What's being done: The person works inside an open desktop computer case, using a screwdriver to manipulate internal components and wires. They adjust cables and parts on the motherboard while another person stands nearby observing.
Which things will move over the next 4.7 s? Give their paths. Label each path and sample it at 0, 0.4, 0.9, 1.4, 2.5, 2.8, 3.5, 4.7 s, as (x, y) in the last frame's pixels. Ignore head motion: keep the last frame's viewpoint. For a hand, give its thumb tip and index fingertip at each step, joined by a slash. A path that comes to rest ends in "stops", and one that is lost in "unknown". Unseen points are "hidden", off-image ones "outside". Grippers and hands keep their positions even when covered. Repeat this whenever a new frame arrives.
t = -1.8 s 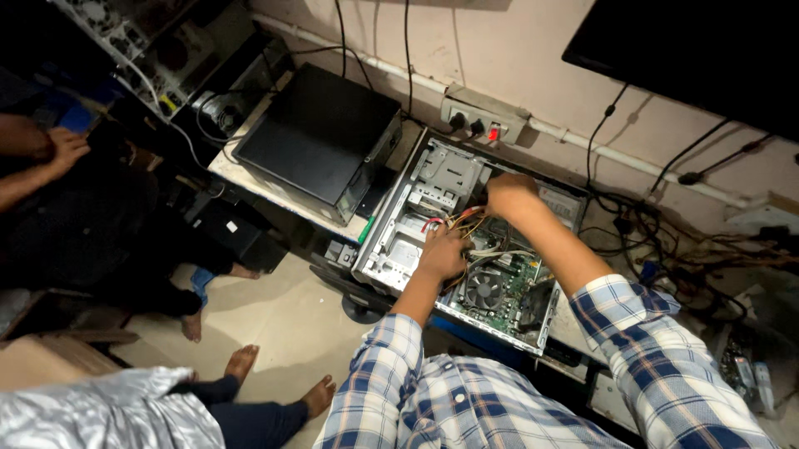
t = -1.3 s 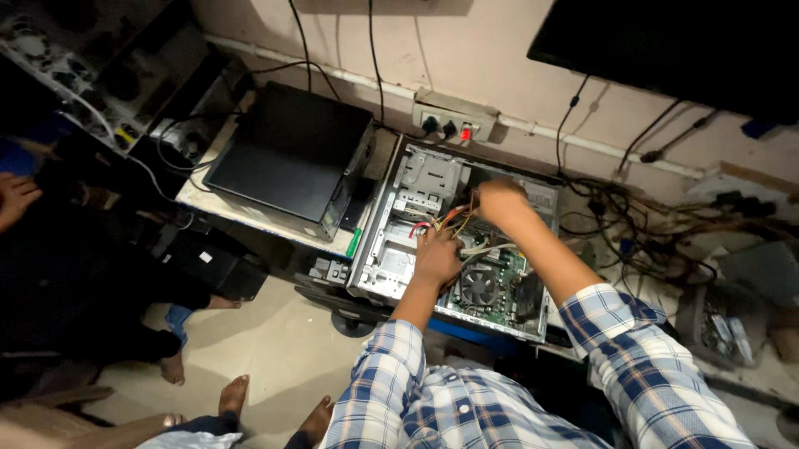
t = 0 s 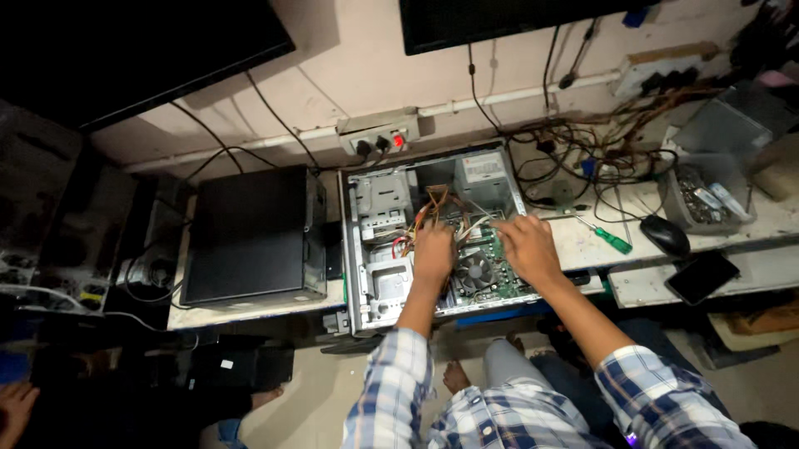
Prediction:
long green-handled screwdriver: hidden hidden hidden hidden (578, 254) (581, 235) (459, 219) (439, 232)
left hand: (447, 240)/(451, 234) (445, 222)/(444, 224) (442, 225)/(442, 227) (480, 241)/(478, 241) (405, 254)/(406, 241) (416, 257)/(410, 235) (432, 273)/(426, 239) (435, 280)/(422, 265)
right hand: (501, 236)/(493, 225) (503, 233)/(496, 225) (503, 235)/(498, 225) (492, 252)/(487, 239) (561, 266)/(566, 262) (571, 240)/(573, 234) (464, 228)/(467, 213) (439, 237)/(442, 225)

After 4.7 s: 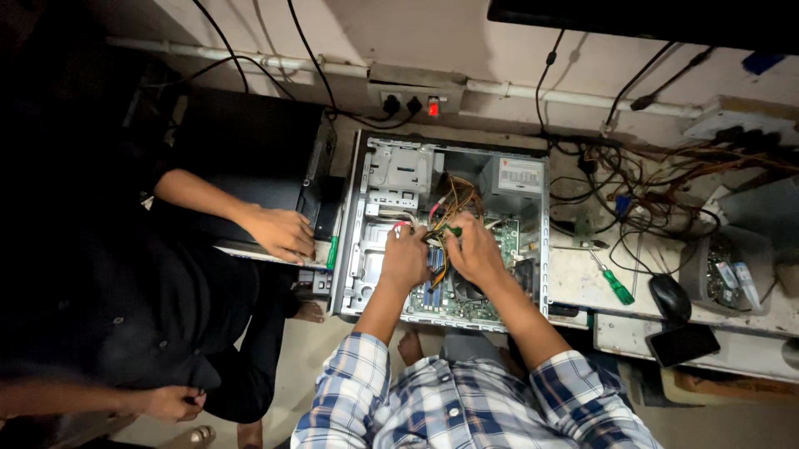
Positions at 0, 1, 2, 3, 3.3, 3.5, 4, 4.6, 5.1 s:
long green-handled screwdriver: (451, 229) (455, 231) (458, 222) (471, 237) (494, 254) (491, 243) (481, 241) (484, 234) (493, 224)
left hand: (429, 273)/(419, 254) (415, 248)/(410, 245) (416, 259)/(422, 232) (414, 259)/(415, 224) (410, 260)/(418, 225) (409, 260)/(419, 222) (414, 250)/(421, 227) (417, 245)/(418, 213) (417, 256)/(411, 229)
right hand: (449, 235)/(456, 224) (453, 231)/(463, 223) (462, 222)/(473, 212) (473, 235)/(482, 236) (496, 246)/(510, 243) (488, 240)/(504, 241) (487, 245)/(506, 246) (491, 233)/(503, 230) (509, 212)/(520, 213)

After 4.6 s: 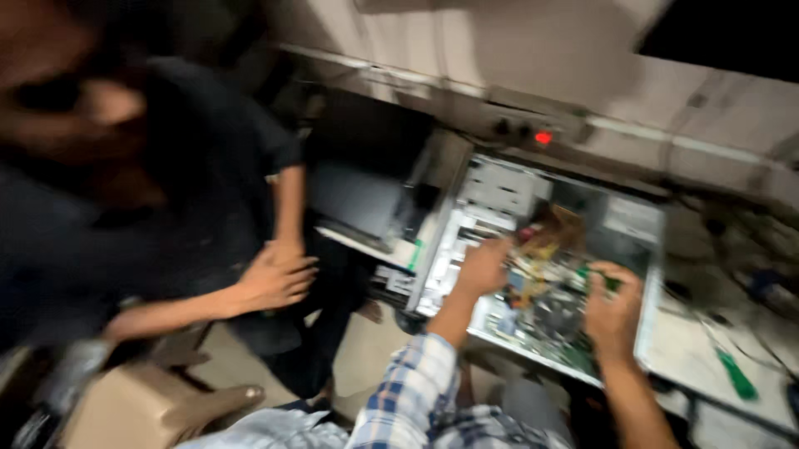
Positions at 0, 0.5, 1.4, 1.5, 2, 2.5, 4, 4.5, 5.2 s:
long green-handled screwdriver: (583, 273) (592, 267) (532, 273) (533, 268) (512, 252) (503, 238) (503, 246) (503, 244) (498, 240)
bundle of multicolored power wires: (547, 241) (547, 241) (547, 241) (547, 241) (547, 241) (549, 229) (549, 230) (548, 229) (551, 220)
left hand: (503, 268)/(511, 237) (504, 278)/(505, 249) (517, 279)/(513, 275) (515, 276)/(510, 270) (493, 266)/(497, 260) (489, 253)/(487, 250) (489, 259)/(491, 248) (485, 257)/(488, 249) (485, 258)/(481, 253)
right hand: (592, 274)/(608, 275) (614, 258)/(628, 262) (574, 260)/(558, 257) (581, 256)/(561, 253) (586, 270)/(586, 270) (536, 260)/(540, 249) (531, 250)/(534, 246) (530, 248)/(529, 237) (532, 238)/(530, 225)

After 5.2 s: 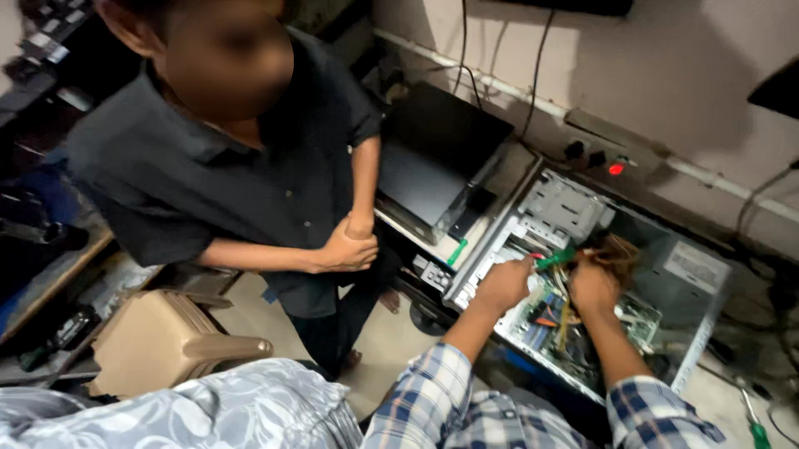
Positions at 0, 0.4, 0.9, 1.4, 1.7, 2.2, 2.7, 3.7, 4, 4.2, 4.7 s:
long green-handled screwdriver: (548, 262) (560, 272) (586, 314) (493, 445) (662, 361) (765, 328) (760, 333) (669, 314) (660, 366) (628, 372) (641, 379)
bundle of multicolored power wires: (605, 256) (612, 271) stops
left hand: (530, 276)/(527, 270) (539, 282)/(542, 274) (570, 303)/(571, 295) (546, 277)/(551, 271) (542, 274)/(546, 268) (548, 274)/(551, 272) (557, 277)/(554, 275) (555, 279)/(551, 276) (554, 277)/(553, 275) (555, 279)/(552, 276) (554, 284)/(556, 279)
right hand: (580, 269)/(580, 256) (591, 285)/(590, 273) (613, 324)/(603, 316) (540, 447)/(530, 432) (646, 372)/(645, 359) (736, 338)/(729, 331) (746, 350)/(722, 349) (677, 329)/(682, 330) (663, 381)/(675, 374) (633, 396)/(637, 382) (637, 385)/(643, 371)

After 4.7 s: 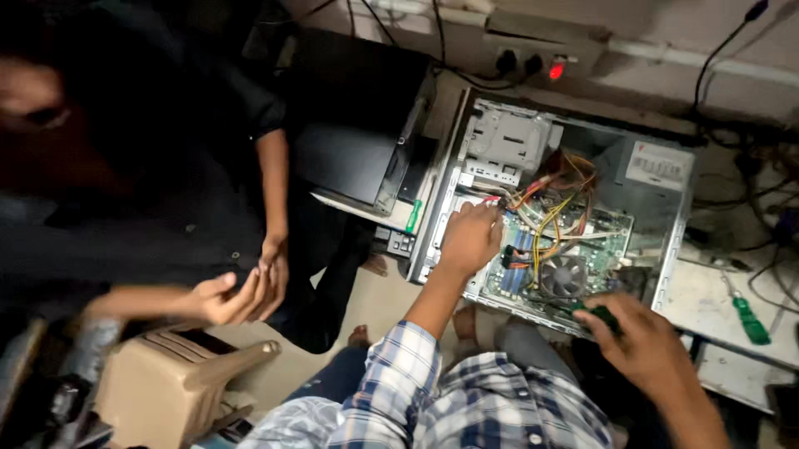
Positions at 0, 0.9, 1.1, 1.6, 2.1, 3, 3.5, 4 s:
long green-handled screwdriver: (579, 306) (546, 297) (544, 292) (542, 287) hidden hidden (535, 281) hidden
left hand: (484, 226)/(486, 219) (481, 218)/(479, 215) (483, 216)/(480, 211) (482, 215)/(481, 212) (486, 225)/(485, 220) (493, 224)/(493, 215) (505, 245)/(507, 229) (511, 244)/(511, 230)
right hand: (576, 313)/(580, 297) (548, 312)/(553, 304) (546, 307)/(551, 299) (535, 295)/(551, 291) (545, 318)/(557, 321) (558, 284)/(552, 275) (540, 291)/(548, 270) (553, 282)/(554, 265)

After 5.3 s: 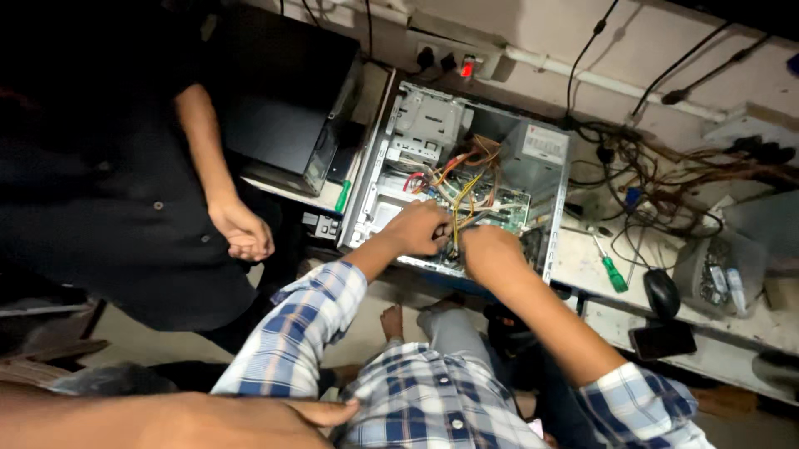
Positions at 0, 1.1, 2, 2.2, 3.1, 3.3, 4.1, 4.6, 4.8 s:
long green-handled screwdriver: hidden (498, 237) (554, 298) (610, 303) (629, 326) (636, 286) (561, 208) (541, 219) (537, 206)
left hand: (440, 241)/(441, 235) (436, 203)/(438, 195) (478, 244)/(479, 237) (522, 244)/(522, 236) (591, 262)/(591, 265) (604, 234)/(613, 219) (475, 242)/(481, 219) (474, 236)/(473, 233) (465, 244)/(457, 230)
right hand: (475, 252)/(472, 247) (507, 246)/(493, 234) (550, 307)/(556, 292) (598, 307)/(611, 298) (616, 331)/(626, 330) (613, 292)/(632, 286) (544, 213)/(550, 203) (533, 220)/(537, 206) (518, 213)/(534, 202)

